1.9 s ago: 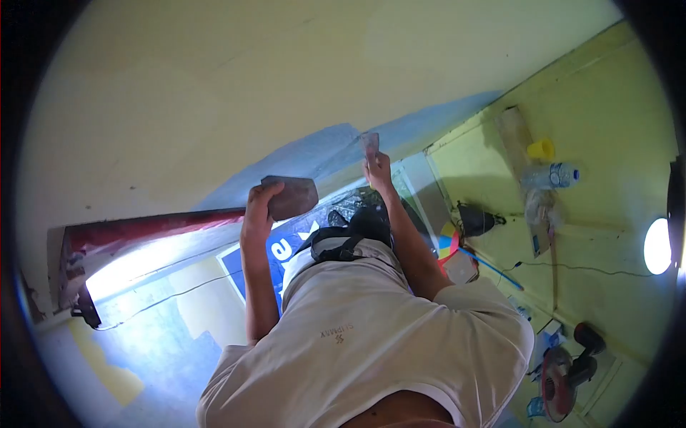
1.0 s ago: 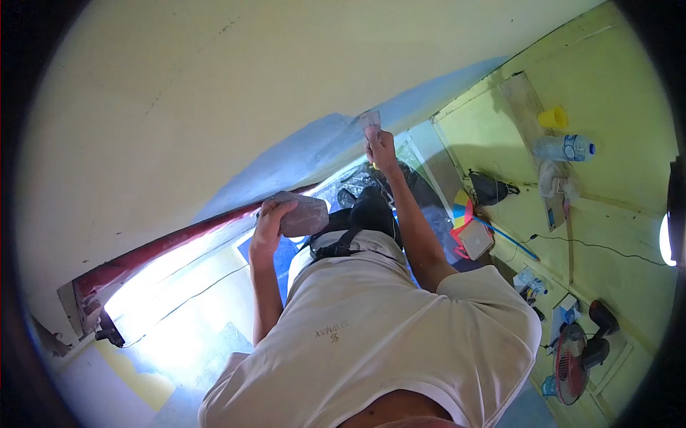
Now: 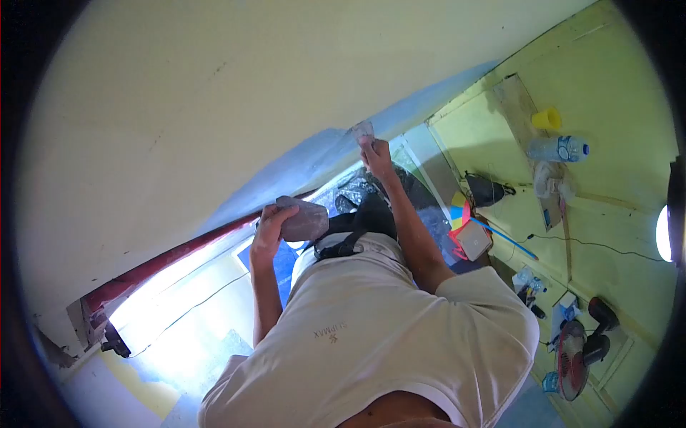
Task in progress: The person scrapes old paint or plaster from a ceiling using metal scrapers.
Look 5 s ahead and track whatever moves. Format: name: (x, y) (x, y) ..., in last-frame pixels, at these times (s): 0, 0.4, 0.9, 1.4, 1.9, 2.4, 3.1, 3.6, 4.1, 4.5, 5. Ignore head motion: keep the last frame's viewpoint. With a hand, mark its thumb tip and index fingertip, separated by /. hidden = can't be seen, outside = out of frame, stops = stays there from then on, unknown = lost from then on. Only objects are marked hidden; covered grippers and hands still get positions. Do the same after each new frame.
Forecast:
wide metal scraper: (303, 219) (313, 217) (318, 209) (317, 214) (312, 218) (308, 221) stops
left hand: (291, 208)/(295, 208) (304, 208)/(307, 206) (308, 200)/(309, 200) (307, 202)/(310, 204) (303, 206)/(305, 206) (299, 209)/(302, 207) (298, 212)/(301, 211) stops

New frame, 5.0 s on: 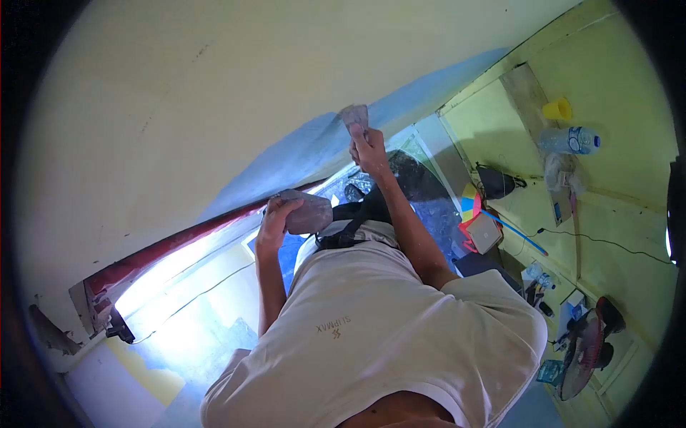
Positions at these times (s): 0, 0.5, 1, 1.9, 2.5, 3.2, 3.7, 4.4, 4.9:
wide metal scraper: (308, 212) (307, 212) (308, 213) (299, 215) (311, 210) (318, 200) (324, 198) (324, 196) (253, 216)
narrow putty knife with yellow handle: (357, 122) (354, 123) (354, 121) (359, 125) (353, 123) (353, 124) (346, 126) (358, 133) (348, 152)
left hand: (299, 201)/(302, 200) (296, 200)/(299, 199) (297, 204)/(300, 201) (287, 207)/(292, 207) (299, 207)/(302, 200) (306, 194)/(311, 192) (311, 192)/(313, 187) (312, 187)/(318, 185) (242, 221)/(247, 214)
right hand: (355, 125)/(357, 147) (352, 128)/(355, 151) (353, 125)/(354, 149) (355, 126)/(360, 148) (349, 128)/(357, 151) (351, 130)/(357, 147) (344, 132)/(353, 152) (354, 139)/(362, 156) (345, 161)/(355, 173)

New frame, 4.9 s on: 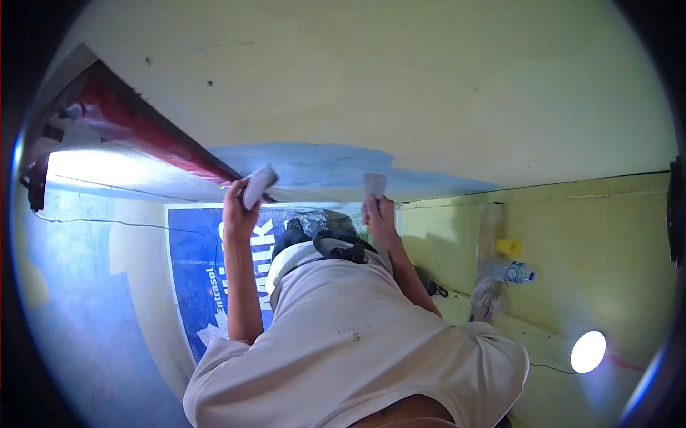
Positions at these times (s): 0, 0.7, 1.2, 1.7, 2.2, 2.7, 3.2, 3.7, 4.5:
wide metal scraper: (258, 185) (258, 214) (275, 207) (290, 197) (276, 206) (271, 210) (277, 212) (278, 214) (277, 219)
narrow putty knife with yellow handle: (373, 190) (323, 167) (320, 168) (326, 166) (335, 167) (348, 168) (358, 172) (377, 171) (387, 183)
left hand: (246, 182)/(253, 180) (245, 204)/(250, 205) (267, 191)/(272, 192) (285, 183)/(291, 185) (272, 193)/(276, 196) (265, 197)/(270, 197) (273, 198)/(277, 200) (274, 201)/(277, 201) (275, 204)/(277, 203)
right hand: (368, 195)/(365, 209) (318, 173)/(313, 186) (315, 173)/(309, 188) (321, 173)/(316, 189) (330, 174)/(324, 193) (343, 174)/(337, 193) (354, 177)/(348, 197) (378, 178)/(366, 197) (386, 182)/(376, 199)

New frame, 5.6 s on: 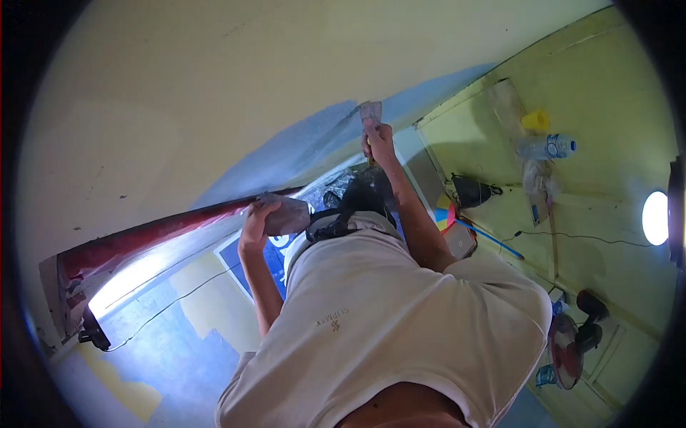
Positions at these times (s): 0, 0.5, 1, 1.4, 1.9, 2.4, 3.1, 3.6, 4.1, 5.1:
left hand: (276, 203)/(279, 200) (277, 196)/(280, 195) (277, 197)/(280, 195) (276, 197)/(278, 195) (280, 196)/(282, 195) (275, 195)/(279, 194) (277, 200)/(282, 201) (275, 209)/(279, 207) (277, 212)/(281, 210) (267, 217)/(271, 215)

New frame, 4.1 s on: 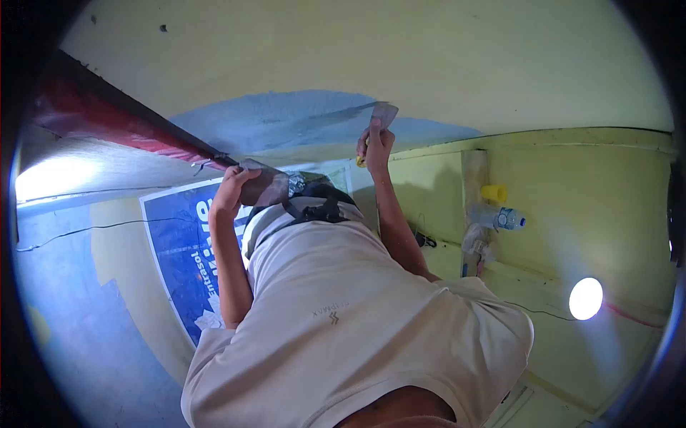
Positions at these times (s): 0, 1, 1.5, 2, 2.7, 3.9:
wide metal scraper: (264, 185) (253, 185) (254, 185) (255, 184) (256, 180) (243, 185)
narrow putty knife with yellow handle: (381, 121) (381, 121) (381, 120) (383, 119) (344, 118) (297, 120)
left hand: (256, 170)/(260, 171) (244, 170)/(247, 171) (244, 172)/(248, 172) (246, 170)/(251, 170) (249, 165)/(254, 165) (232, 172)/(238, 174)
right hand: (376, 122)/(366, 143) (377, 121)/(369, 141) (377, 118)/(368, 140) (380, 116)/(371, 141) (341, 121)/(335, 140) (296, 129)/(287, 143)

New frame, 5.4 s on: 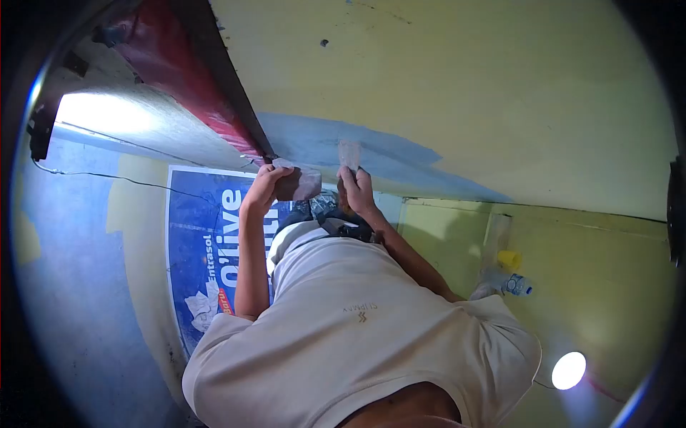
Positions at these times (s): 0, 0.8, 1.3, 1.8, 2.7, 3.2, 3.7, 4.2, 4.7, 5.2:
wide metal scraper: (297, 182) (286, 186) (293, 185) (291, 187) (290, 188) (294, 187) (295, 189) (308, 187) (311, 188) (314, 185)
narrow putty knife with yellow handle: (348, 159) (315, 134) (342, 142) (352, 143) (366, 148) (371, 146) (412, 170) (426, 168) stops
left hand: (289, 168)/(293, 171) (273, 176)/(277, 178) (283, 172)/(285, 175) (283, 173)/(284, 177) (282, 175)/(283, 178) (287, 174)/(288, 174) (288, 174)/(289, 175) (304, 171)/(308, 171) (309, 172)/(312, 172) (314, 168)/(317, 172)
right hand: (346, 167)/(341, 177) (307, 143)/(306, 158) (335, 151)/(330, 163) (343, 153)/(337, 168) (358, 157)/(351, 172) (362, 155)/(354, 169) (412, 173)/(401, 185) (425, 170)/(412, 178) stops

